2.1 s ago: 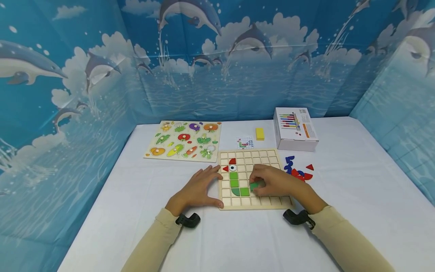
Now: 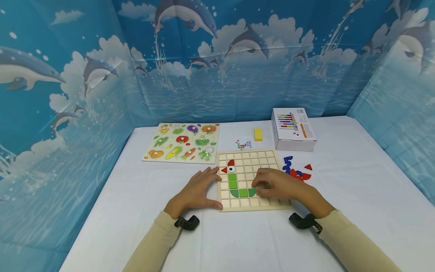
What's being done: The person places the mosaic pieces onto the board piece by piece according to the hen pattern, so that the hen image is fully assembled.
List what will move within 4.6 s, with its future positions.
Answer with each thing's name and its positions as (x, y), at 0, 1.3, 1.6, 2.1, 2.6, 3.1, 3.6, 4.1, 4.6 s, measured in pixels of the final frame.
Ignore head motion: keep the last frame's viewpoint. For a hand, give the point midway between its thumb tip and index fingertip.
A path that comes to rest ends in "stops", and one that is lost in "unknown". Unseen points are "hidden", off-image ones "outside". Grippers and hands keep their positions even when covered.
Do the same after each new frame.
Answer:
red triangle piece: (309, 167) (309, 167) (308, 168) (309, 168) (309, 168) (309, 168) (310, 168) (296, 171) (270, 184)
right hand: (261, 191) (313, 178) (316, 173) (316, 169) (316, 169) (317, 171) (317, 171) (306, 172) (278, 186)

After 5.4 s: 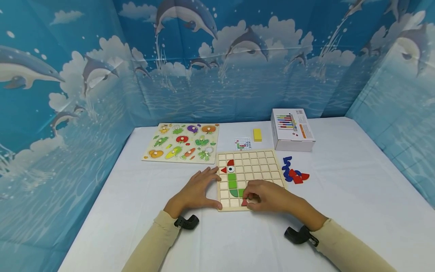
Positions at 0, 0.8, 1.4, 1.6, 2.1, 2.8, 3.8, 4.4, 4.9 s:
right hand: (252, 203) (252, 204) (252, 204) (255, 201) (284, 183) (312, 179) (312, 183) stops

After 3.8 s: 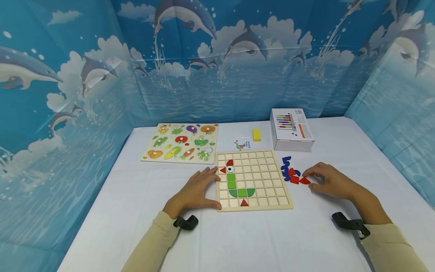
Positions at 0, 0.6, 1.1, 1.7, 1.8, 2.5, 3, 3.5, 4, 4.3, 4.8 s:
red quarter-circle piece: (304, 181) (305, 181) (305, 180) (293, 176) (289, 175) (254, 176) (242, 181) stops
right hand: (311, 183) (314, 184) (314, 183) (301, 179) (297, 178) (264, 178) (252, 182) stops

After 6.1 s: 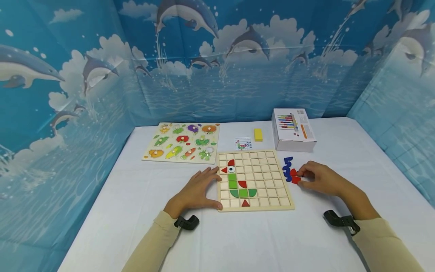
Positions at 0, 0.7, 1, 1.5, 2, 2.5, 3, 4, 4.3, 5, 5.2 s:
red square piece: (296, 180) (296, 180) (296, 180) (296, 181) (295, 179) (281, 176) (261, 175) (250, 182) stops
right hand: (305, 181) (306, 183) (306, 183) (306, 183) (304, 181) (291, 178) (272, 177) (261, 182) stops

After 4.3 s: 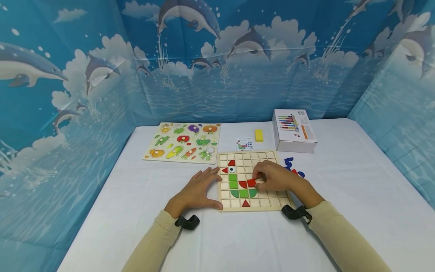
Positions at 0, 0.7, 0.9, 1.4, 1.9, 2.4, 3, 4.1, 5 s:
right hand: (262, 183) (262, 184) (263, 184) (262, 184) (262, 184) (263, 185) (263, 184) (302, 176) (301, 173)

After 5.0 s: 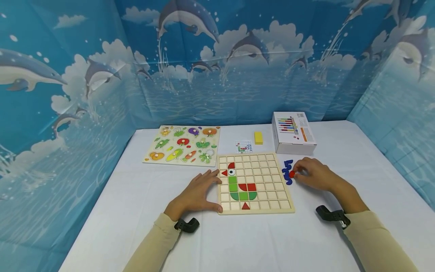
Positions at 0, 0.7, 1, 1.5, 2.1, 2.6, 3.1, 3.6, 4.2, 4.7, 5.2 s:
red wedge-shaped piece: (292, 175) (292, 172) (293, 172) (294, 172) (295, 171) (296, 171) (295, 171) (291, 172) (280, 175) (271, 178) (265, 184)
right hand: (300, 175) (298, 175) (300, 173) (301, 173) (302, 172) (303, 171) (303, 173) (299, 174) (286, 177) (279, 180) (271, 184)

